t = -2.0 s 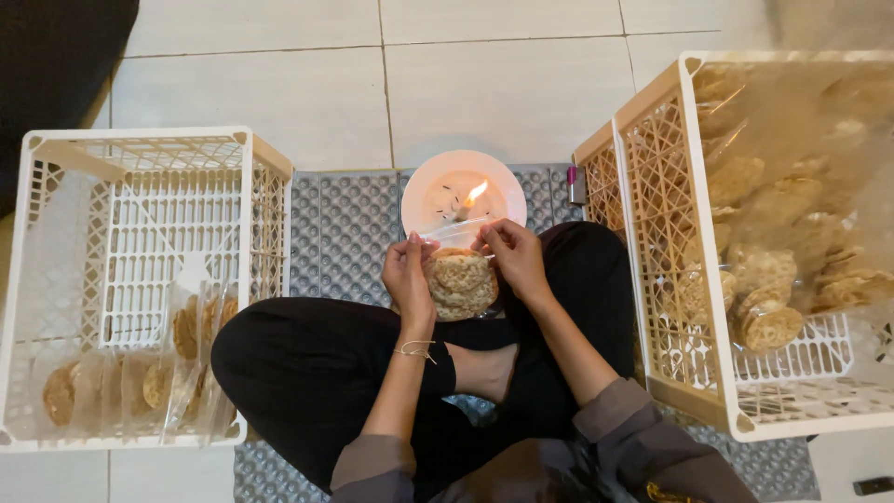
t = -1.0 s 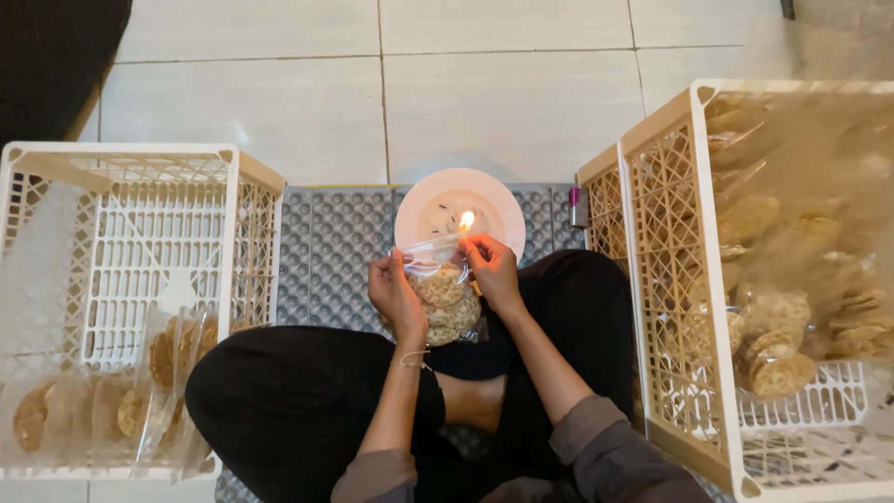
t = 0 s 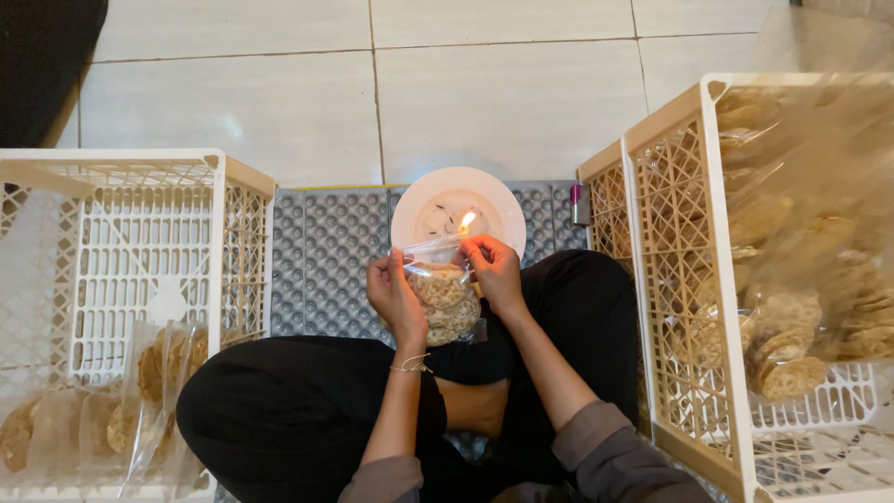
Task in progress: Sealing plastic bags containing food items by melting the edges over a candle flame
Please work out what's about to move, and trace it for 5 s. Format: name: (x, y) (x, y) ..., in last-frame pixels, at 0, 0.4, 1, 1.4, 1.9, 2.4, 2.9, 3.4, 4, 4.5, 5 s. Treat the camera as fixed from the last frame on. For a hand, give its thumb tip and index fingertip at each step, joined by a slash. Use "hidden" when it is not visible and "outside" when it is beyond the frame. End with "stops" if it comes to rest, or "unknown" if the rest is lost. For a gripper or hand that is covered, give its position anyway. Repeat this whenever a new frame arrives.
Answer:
left hand: (391, 252)/(398, 262) (395, 250)/(401, 260) (401, 244)/(406, 252) (405, 242)/(410, 250) (407, 243)/(411, 251) (403, 254)/(408, 264) stops
right hand: (463, 243)/(458, 252) (466, 241)/(461, 249) (472, 239)/(467, 248) (475, 240)/(469, 250) (478, 242)/(471, 251) (478, 252)/(473, 253) (481, 255)/(478, 253) (478, 259)/(477, 254) (480, 261)/(480, 245) (483, 260)/(481, 248) (484, 262)/(488, 242)

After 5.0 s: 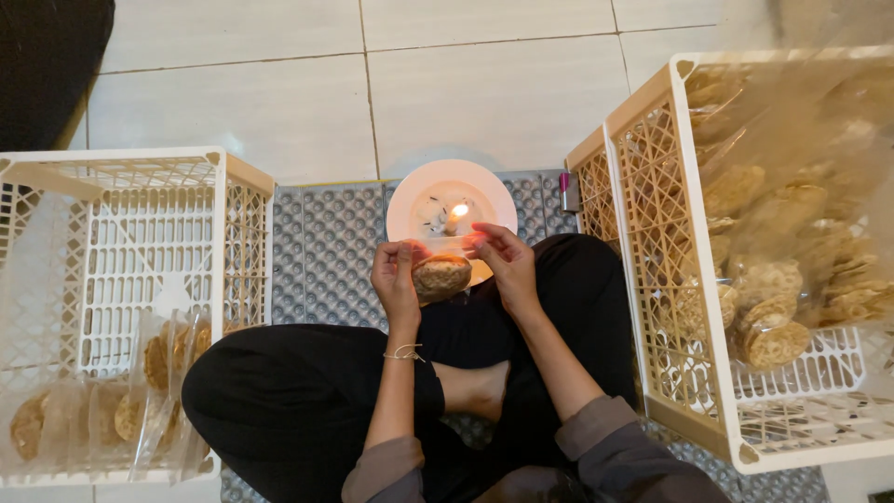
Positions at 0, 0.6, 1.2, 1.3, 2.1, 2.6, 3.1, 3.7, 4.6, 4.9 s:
left hand: (400, 243)/(405, 252) (399, 240)/(404, 248) (399, 232)/(405, 243) (398, 232)/(404, 242) (401, 226)/(407, 238) (408, 224)/(414, 238) (412, 224)/(419, 237) (410, 230)/(415, 241) (412, 234)/(417, 243) (418, 234)/(421, 244)
right hand: (475, 241)/(477, 223) (467, 233)/(461, 239) (464, 225)/(459, 233) (466, 225)/(460, 233) (466, 222)/(460, 230) (470, 221)/(465, 228) (473, 223)/(469, 229) (473, 227)/(466, 234) (458, 241)/(459, 238) (455, 244)/(457, 235)

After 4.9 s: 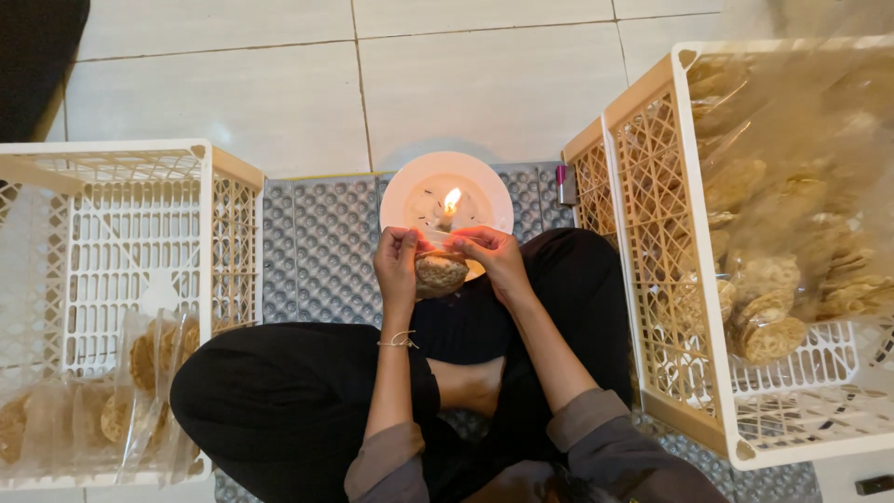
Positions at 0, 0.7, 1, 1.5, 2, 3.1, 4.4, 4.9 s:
clear plastic bag of round crackers: (440, 268) (437, 269) (436, 265) (440, 264) (440, 262) (442, 261) (457, 260) (451, 259)
left hand: (412, 229)/(415, 239) (407, 229)/(411, 239) (397, 227)/(403, 237) (401, 221)/(407, 232) (406, 224)/(409, 230) (408, 220)/(412, 225) (425, 222)/(429, 226) (416, 221)/(418, 227)
right hand: (450, 239)/(452, 229) (455, 233)/(453, 231) (462, 230)/(458, 233) (463, 220)/(456, 229) (464, 218)/(457, 227) (470, 208)/(458, 219) (487, 211)/(477, 222) (480, 208)/(471, 220)

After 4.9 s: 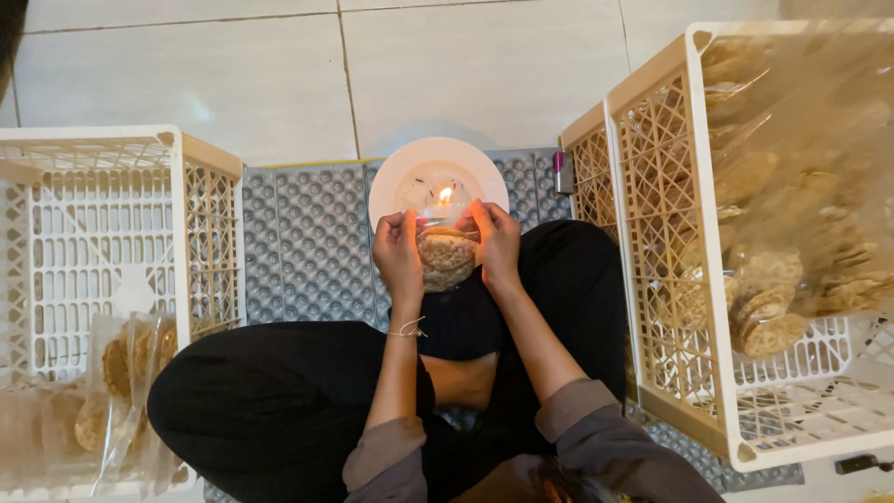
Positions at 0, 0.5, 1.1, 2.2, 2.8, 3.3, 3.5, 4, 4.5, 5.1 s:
clear plastic bag of round crackers: (446, 253) (449, 253) (434, 263) (435, 277) (432, 276) (430, 275) (428, 271) (434, 268) (434, 274) (439, 269)
left hand: (408, 214)/(410, 219) (414, 211)/(417, 216) (407, 221)/(411, 227) (432, 249)/(433, 253) (424, 244)/(427, 249) (417, 238)/(419, 243) (404, 231)/(409, 236) (401, 219)/(406, 226) (402, 212)/(404, 218) (409, 208)/(411, 213)
right hand: (475, 199)/(466, 212) (480, 201)/(470, 213) (456, 228)/(455, 227) (444, 258)/(445, 237) (447, 254)/(447, 225) (449, 248)/(453, 220) (462, 237)/(460, 218) (471, 227)/(463, 232) (472, 220)/(465, 227) (477, 215)/(471, 224)

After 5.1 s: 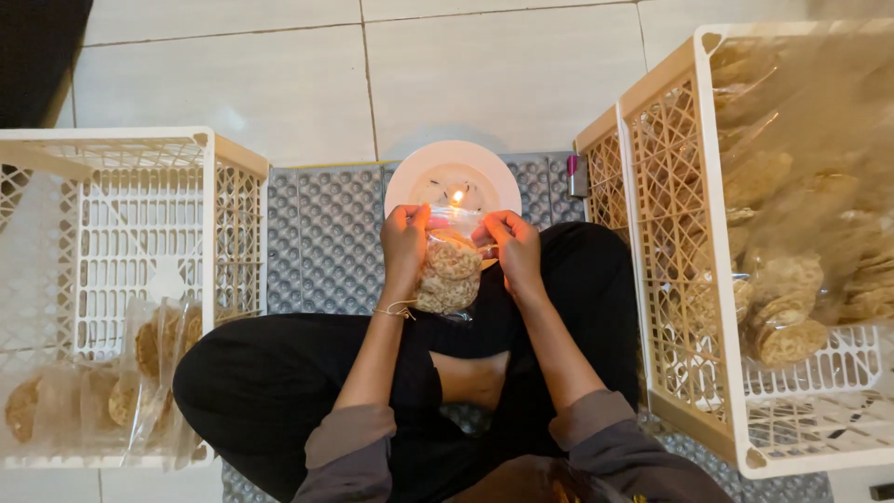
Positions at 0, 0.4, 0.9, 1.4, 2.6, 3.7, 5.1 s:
left hand: (423, 208)/(425, 214) (424, 205)/(428, 213) (426, 202)/(430, 211) (435, 203)/(437, 211) (442, 206)/(445, 214) (442, 224)/(445, 233) (451, 233)/(449, 235)
right hand: (488, 216)/(482, 224) (489, 215)/(484, 222) (489, 215)/(484, 221) (496, 215)/(488, 221) (505, 223)/(496, 228) (463, 233)/(465, 230) (459, 233)/(461, 231)

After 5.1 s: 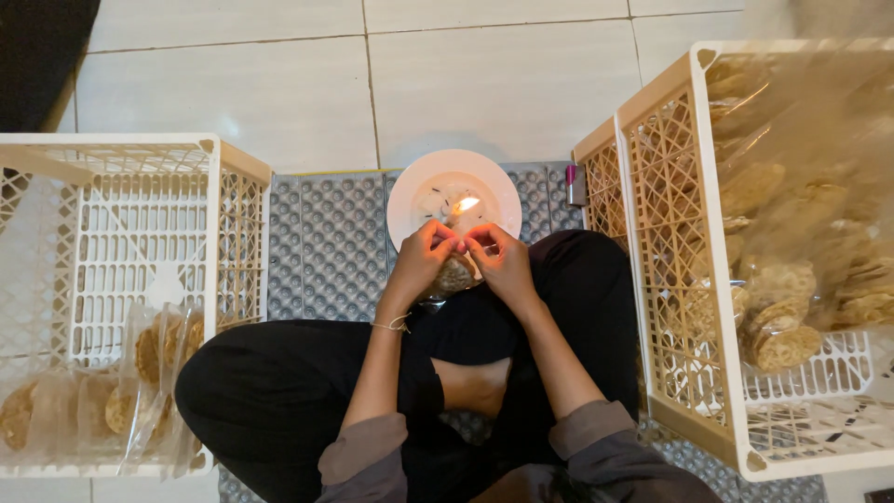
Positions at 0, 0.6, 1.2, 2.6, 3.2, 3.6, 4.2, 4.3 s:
left hand: (457, 239)/(455, 242) (444, 227)/(446, 232) (446, 220)/(445, 226) (460, 217)/(457, 227) (464, 221)/(460, 227) stops
right hand: (464, 239)/(467, 238) (475, 234)/(475, 237) (486, 226)/(481, 235) (496, 229)/(490, 238) (496, 233)/(491, 243) (498, 236)/(493, 245) stops

